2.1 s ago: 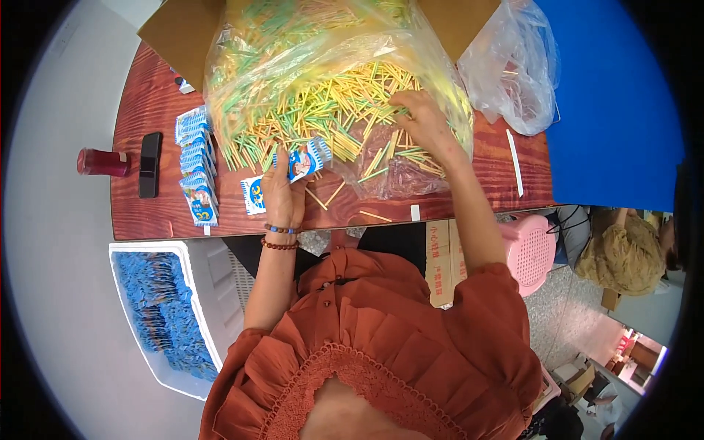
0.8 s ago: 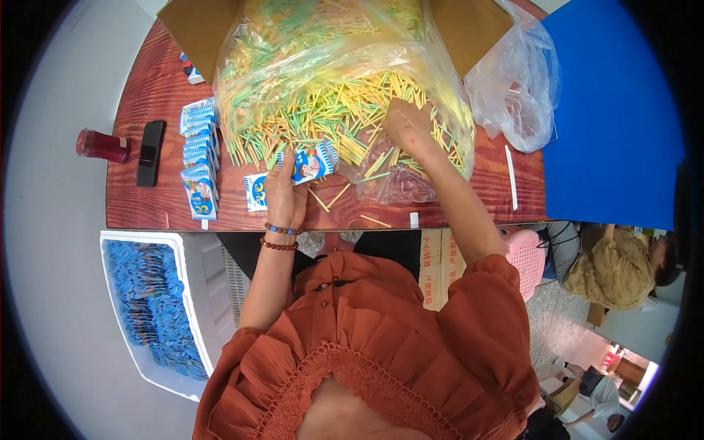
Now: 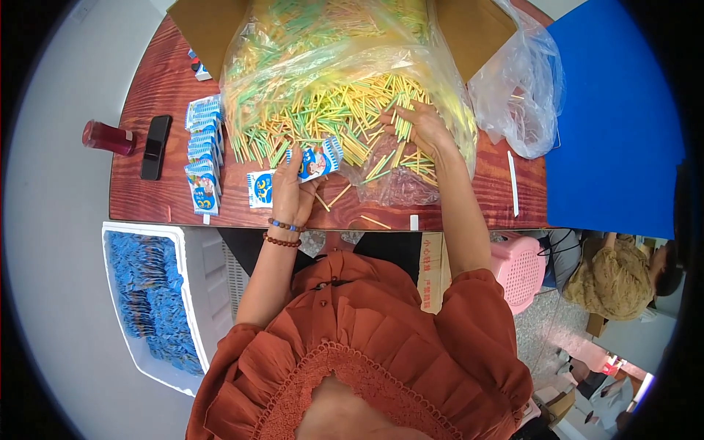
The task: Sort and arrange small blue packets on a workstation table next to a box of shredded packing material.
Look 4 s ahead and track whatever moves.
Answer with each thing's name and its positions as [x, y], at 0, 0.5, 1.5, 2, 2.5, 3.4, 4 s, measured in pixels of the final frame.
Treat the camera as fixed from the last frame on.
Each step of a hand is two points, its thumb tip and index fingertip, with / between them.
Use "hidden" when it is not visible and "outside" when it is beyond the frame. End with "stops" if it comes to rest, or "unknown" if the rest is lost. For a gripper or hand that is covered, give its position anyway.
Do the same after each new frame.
blue and white candy packet: [316, 161] [320, 158] [331, 149] [337, 135] [350, 102] [356, 106] [334, 129]
bunch of yellow and green candy sticks: [403, 124] [400, 124] [364, 130] hidden hidden hidden hidden
left hand: [294, 148]/[305, 148] [300, 146]/[314, 151] [311, 136]/[331, 141] [319, 122]/[340, 121] [324, 100]/[345, 94] [351, 119]/[353, 110] [306, 122]/[317, 115]
right hand: [396, 108]/[394, 106] [411, 101]/[405, 101] [380, 116]/[369, 112] [374, 109]/[350, 104] [359, 104]/[362, 90] [369, 88]/[361, 85] [339, 108]/[347, 115]

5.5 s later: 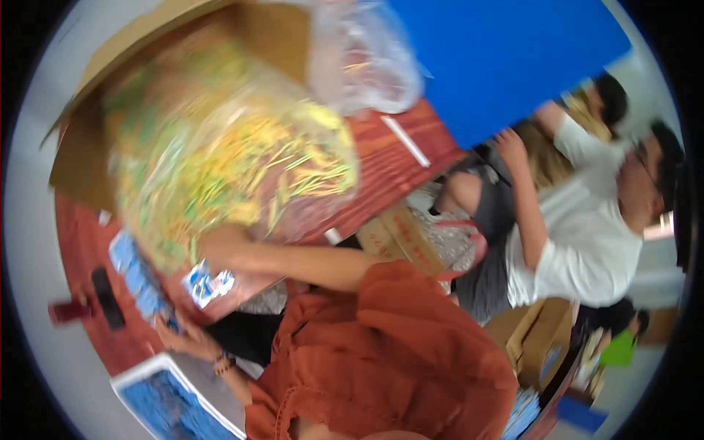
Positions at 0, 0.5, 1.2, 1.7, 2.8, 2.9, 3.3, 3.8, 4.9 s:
blue and white candy packet: [208, 283] [204, 276] [197, 260] [196, 254] [218, 249] [220, 250] [227, 262] [209, 261] [221, 224]
left hand: [175, 312]/[159, 315] [174, 284]/[162, 275] [180, 263]/[182, 255] [178, 260]/[185, 252] [202, 249]/[211, 244] [205, 249]/[214, 244] [213, 260]/[228, 259] [194, 267]/[205, 263] [208, 231]/[219, 224]
right hand: [221, 269]/[216, 256] [199, 259]/[201, 252] [199, 251]/[211, 241] [198, 248]/[207, 243] [239, 253]/[226, 246] [242, 257]/[228, 251] [257, 256]/[248, 253] [256, 215]/[256, 195] [246, 165]/[236, 169]

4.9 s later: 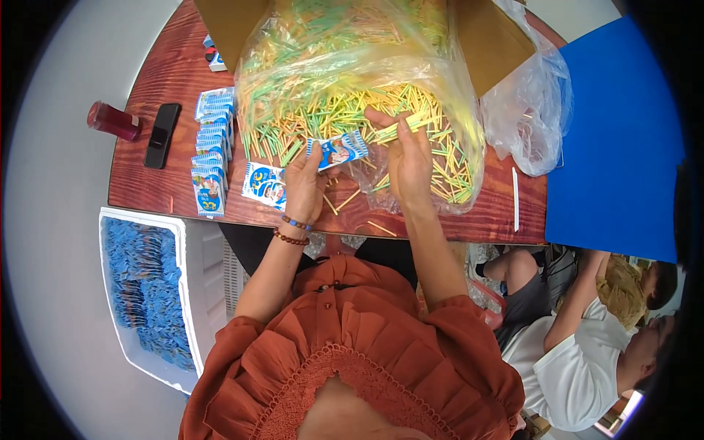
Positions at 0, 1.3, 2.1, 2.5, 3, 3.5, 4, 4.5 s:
blue and white candy packet: [338, 150] [322, 138] [332, 138] [326, 141] [310, 132] [258, 141] [211, 194] [206, 195]
single yellow candy stick: hidden hidden [398, 115] [347, 123] hidden hidden hidden hidden
left hand: [316, 146]/[330, 148] [306, 140]/[322, 133] [309, 140]/[327, 135] [303, 140]/[323, 132] [289, 138]/[304, 127] [241, 163]/[247, 150] [225, 205]/[203, 197] [219, 206]/[195, 198]
right hand: [401, 120]/[387, 115] [395, 135]/[394, 128] [407, 110]/[404, 108] [356, 117]/[356, 113] [334, 124]/[336, 118] [269, 142]/[263, 140] [243, 174]/[254, 170] [296, 169]/[303, 167]

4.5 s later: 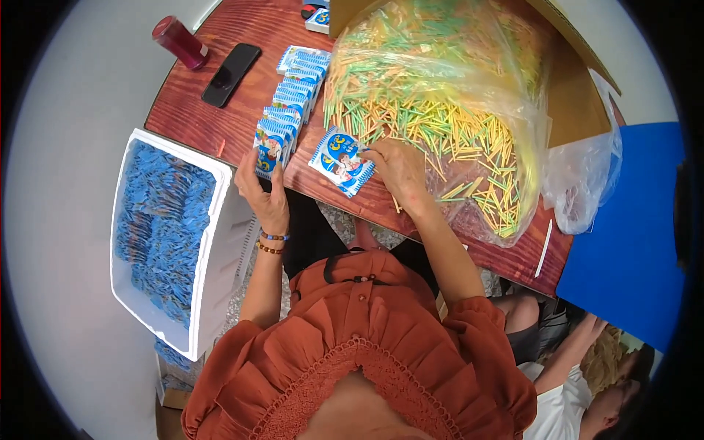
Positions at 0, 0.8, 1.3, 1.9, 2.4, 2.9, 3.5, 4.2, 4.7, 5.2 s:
blue and white candy packet: [343, 158] [412, 163] [417, 163] [424, 172] [414, 165] [401, 159] [420, 159] [437, 154] [441, 152] [419, 135]
bunch of yellow and green candy sticks: hidden hidden hidden hidden hidden hidden [506, 134] [485, 156] [465, 149] hidden
left hand: [279, 166]/[257, 150] [394, 152]/[398, 146] [387, 148]/[393, 148] [395, 149]/[402, 159] [385, 143]/[393, 157] [376, 144]/[386, 152] [392, 145]/[401, 156] [409, 139]/[421, 151] [409, 138]/[427, 144] [394, 131]/[415, 125]
right hand: [370, 156]/[377, 156] [417, 159]/[415, 154] [443, 161]/[434, 163] [416, 191]/[413, 176] [467, 115]/[469, 110] [465, 113]/[465, 107] [509, 126]/[505, 119] [498, 154]/[491, 142] [478, 148]/[465, 135] [477, 136]/[469, 114]

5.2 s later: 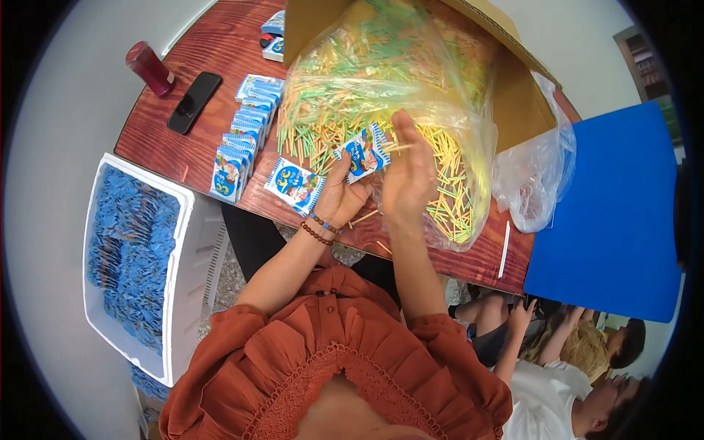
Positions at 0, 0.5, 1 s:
blue and white candy packet: [363, 153] [298, 141] [230, 176]
left hand: [342, 152]/[361, 145] [269, 145]/[292, 128] [215, 200]/[203, 189]
right hand: [416, 148]/[406, 128] [314, 152]/[315, 152] [236, 178]/[250, 186]

